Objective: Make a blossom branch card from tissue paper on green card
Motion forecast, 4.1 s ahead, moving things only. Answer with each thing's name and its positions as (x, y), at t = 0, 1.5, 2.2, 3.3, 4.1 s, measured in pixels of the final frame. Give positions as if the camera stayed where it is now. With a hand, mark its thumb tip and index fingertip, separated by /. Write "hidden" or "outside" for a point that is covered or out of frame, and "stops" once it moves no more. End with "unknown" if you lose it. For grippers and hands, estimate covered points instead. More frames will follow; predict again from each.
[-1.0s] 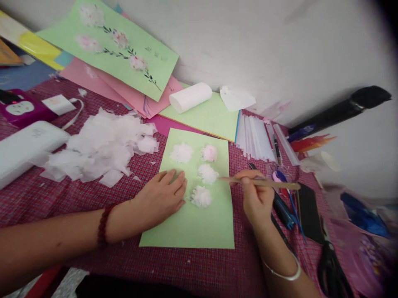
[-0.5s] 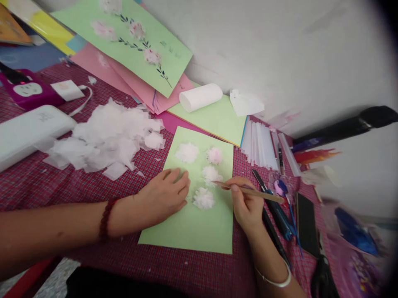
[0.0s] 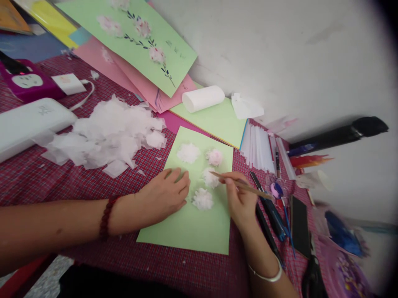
green card with four tissue blossoms: (195, 185) (195, 185) (195, 185) (199, 187) (211, 158)
thin wooden stick: (241, 185) (248, 182) (254, 187) (251, 220) hidden
left hand: (184, 198)/(187, 184) (183, 196)/(188, 183) (182, 196)/(185, 186) (185, 170)/(186, 163) (163, 187)/(174, 176)
right hand: (231, 180)/(225, 178) (240, 176)/(234, 178) (243, 182)/(233, 186) (244, 215)/(234, 204) unknown

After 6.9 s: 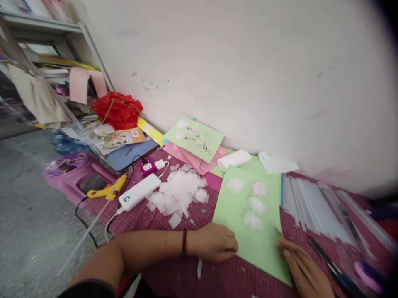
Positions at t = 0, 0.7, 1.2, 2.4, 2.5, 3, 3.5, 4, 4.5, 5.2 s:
thin wooden stick: hidden (294, 255) (295, 254) (284, 227) (283, 225) (286, 223) (293, 230) (293, 229) (296, 229) (299, 232)
left hand: (233, 256)/(229, 255) (234, 252)/(229, 254) (234, 251)/(230, 254) (233, 251)/(232, 257) (234, 250)/(232, 257) (233, 251)/(232, 257) (233, 249)/(235, 256) (233, 251)/(235, 256) (234, 249)/(241, 253) (256, 224)/(258, 228)

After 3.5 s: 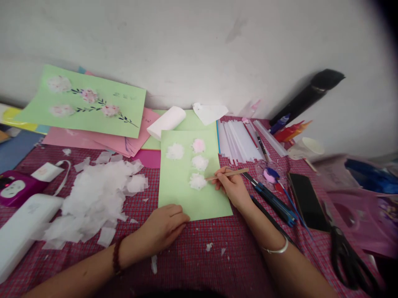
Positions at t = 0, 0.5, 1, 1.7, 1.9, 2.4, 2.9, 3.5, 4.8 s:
thin wooden stick: (228, 175) (228, 174) (230, 171) (232, 173) (227, 176) (224, 173) (225, 175) (223, 178) (217, 184)
left hand: (184, 222)/(187, 225) (184, 223)/(188, 226) (183, 224)/(190, 222) (201, 184)/(203, 186) (198, 188)/(202, 187) (199, 189)/(200, 192) (198, 187)/(200, 190) (194, 186)/(197, 188) (199, 192)/(200, 176)
right hand: (217, 172)/(218, 177) (218, 172)/(219, 177) (221, 171)/(222, 174) (224, 170)/(225, 175) (220, 174)/(221, 179) (216, 172)/(216, 177) (223, 171)/(223, 176) (220, 173)/(219, 180) (219, 185)/(211, 189)

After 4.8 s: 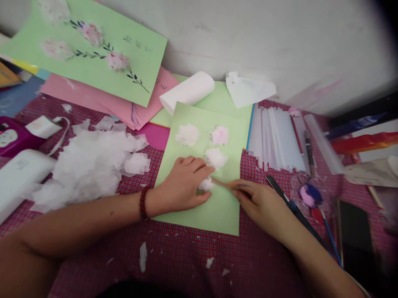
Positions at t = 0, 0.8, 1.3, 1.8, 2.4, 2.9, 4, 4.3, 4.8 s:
green card with four tissue blossoms: (201, 166) (201, 166) (201, 166) (201, 166) (201, 165) (213, 165) (215, 204) (218, 202) (219, 205)
thin wooden stick: (233, 189) (241, 194) (243, 194) (264, 236) (258, 265) (297, 267) (286, 259) (283, 259) (280, 256)
left hand: (208, 192)/(213, 173) (203, 204)/(193, 202) (207, 201)/(214, 192) (159, 150)/(165, 147) (184, 140)/(183, 139) (181, 152)/(184, 154) (165, 164)/(168, 159) (182, 160)/(183, 158) (181, 183)/(185, 185)
right hand: (236, 191)/(224, 192) (242, 198)/(229, 194) (245, 199)/(234, 196) (271, 246)/(256, 231) (264, 288)/(251, 263) (292, 290)/(281, 261) (286, 275)/(275, 256) (284, 276)/(273, 258) (282, 275)/(272, 256)

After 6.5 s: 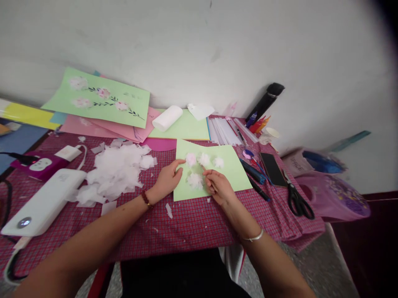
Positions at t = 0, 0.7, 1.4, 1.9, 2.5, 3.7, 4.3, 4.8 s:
green card with four tissue blossoms: (209, 169) (205, 165) (202, 162) (200, 163) stops
thin wooden stick: (208, 179) (225, 179) (241, 176) (237, 165) (231, 162) (233, 157) (233, 162) (232, 162)
right hand: (207, 178)/(205, 175) (226, 184)/(223, 177) (241, 180)/(240, 178) (236, 161)/(233, 165) (227, 158)/(226, 162) (229, 157)/(227, 159) (230, 160)/(227, 163) (228, 161)/(226, 164)

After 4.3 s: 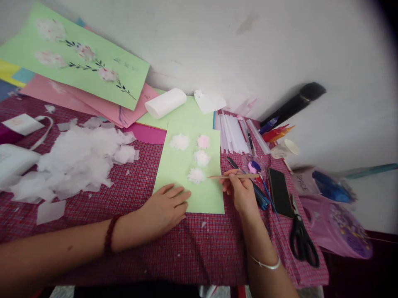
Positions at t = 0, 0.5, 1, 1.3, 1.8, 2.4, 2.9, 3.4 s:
left hand: (185, 212)/(185, 209) (184, 212)/(185, 209) (183, 212)/(185, 209) (184, 211)/(186, 208) (184, 212)/(185, 209) (185, 213)/(185, 209) (183, 218)/(178, 213) (183, 215)/(177, 214)

